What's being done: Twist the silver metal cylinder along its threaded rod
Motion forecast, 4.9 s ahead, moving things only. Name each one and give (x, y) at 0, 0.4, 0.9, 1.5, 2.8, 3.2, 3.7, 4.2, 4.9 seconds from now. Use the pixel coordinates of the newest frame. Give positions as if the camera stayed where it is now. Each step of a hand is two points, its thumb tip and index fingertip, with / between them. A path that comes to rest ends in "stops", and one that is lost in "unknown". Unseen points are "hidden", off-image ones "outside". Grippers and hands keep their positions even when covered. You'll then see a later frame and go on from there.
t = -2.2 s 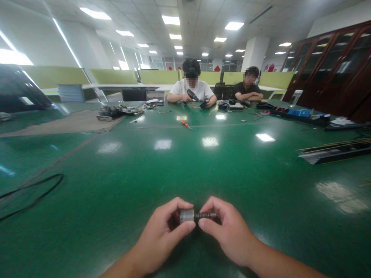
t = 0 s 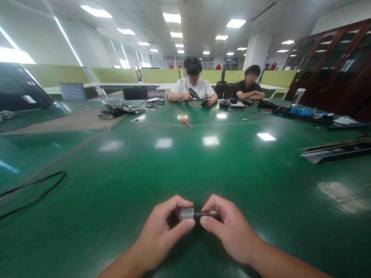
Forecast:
left hand: (193, 221)/(192, 213) (194, 220)/(192, 212) (193, 220)/(191, 211) (191, 219)/(190, 211) (191, 218)/(189, 210) (189, 216)/(188, 208) stops

